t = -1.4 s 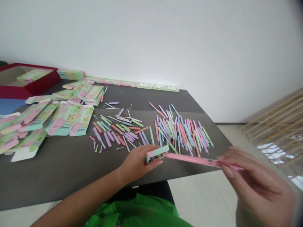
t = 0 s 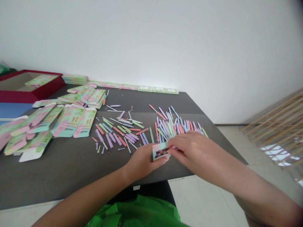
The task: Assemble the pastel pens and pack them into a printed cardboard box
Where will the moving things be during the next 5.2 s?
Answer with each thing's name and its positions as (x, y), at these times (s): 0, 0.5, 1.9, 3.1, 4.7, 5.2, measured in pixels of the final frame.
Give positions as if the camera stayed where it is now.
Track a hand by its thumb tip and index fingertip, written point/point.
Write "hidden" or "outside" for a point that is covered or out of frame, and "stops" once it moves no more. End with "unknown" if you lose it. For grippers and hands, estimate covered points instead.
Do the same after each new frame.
pastel printed cardboard pen box: (160, 152) (160, 155) (159, 150) (162, 166) hidden (141, 112)
pastel printed cardboard pen box: (86, 122) (86, 122) (86, 122) (86, 122) (84, 119) (115, 120)
left hand: (165, 159)/(166, 150) (164, 156)/(164, 150) (162, 145)/(162, 137) (157, 146)/(162, 141) (89, 130)/(86, 130) (100, 137)/(108, 132)
right hand: (172, 149)/(170, 150) (168, 147)/(167, 145) (163, 151)/(164, 132) (161, 157)/(166, 139) unknown

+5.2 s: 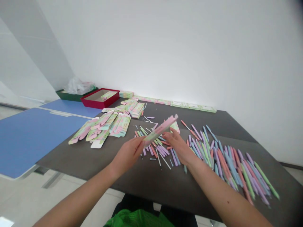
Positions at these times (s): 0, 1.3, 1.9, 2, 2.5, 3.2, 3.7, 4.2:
pastel printed cardboard pen box: (159, 131) (205, 193) (212, 172) (213, 170) (210, 165) (217, 166) (221, 168) (222, 170)
left hand: (144, 143)/(149, 140) (181, 176)/(192, 173) (191, 197)/(192, 174) (192, 195)/(190, 170) (190, 192)/(191, 187) (200, 196)/(187, 167) (193, 185)/(196, 176) (194, 185)/(197, 180)

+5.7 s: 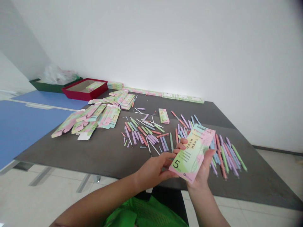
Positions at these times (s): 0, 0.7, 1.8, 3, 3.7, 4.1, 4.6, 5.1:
pastel printed cardboard pen box: (192, 153) (183, 151) (183, 152) (213, 175) (223, 180) (221, 178) (218, 176) (210, 170)
pastel blue pen: hidden hidden hidden (184, 149) (184, 149) (184, 149) (179, 145) (183, 134)
left hand: (178, 178)/(177, 158) (177, 177)/(176, 157) (174, 169)/(174, 167) (172, 146)/(176, 140) (179, 144)/(181, 146) (178, 143)/(178, 145) (174, 138)/(173, 141) unknown
right hand: (214, 150)/(190, 140) (197, 142)/(179, 142) (197, 143)/(181, 141) (203, 177)/(213, 161) (217, 181)/(222, 166) (215, 180)/(221, 165) (211, 178)/(217, 164) (206, 170)/(207, 158)

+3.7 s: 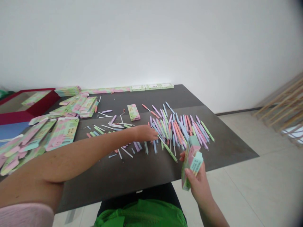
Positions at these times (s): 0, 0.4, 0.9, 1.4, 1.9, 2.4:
pastel printed cardboard pen box: (191, 164) (190, 163) (187, 162) (181, 158) stops
pastel blue pen: (155, 146) (155, 146) (147, 143) (145, 131) (142, 115) (146, 135)
left hand: (153, 139)/(156, 140) (152, 138)/(153, 140) (147, 134)/(147, 137) unknown
right hand: (185, 168)/(190, 150) (184, 168)/(189, 149) (181, 167)/(186, 149) (176, 160)/(177, 146) (175, 160)/(175, 145) (175, 161)/(175, 147)

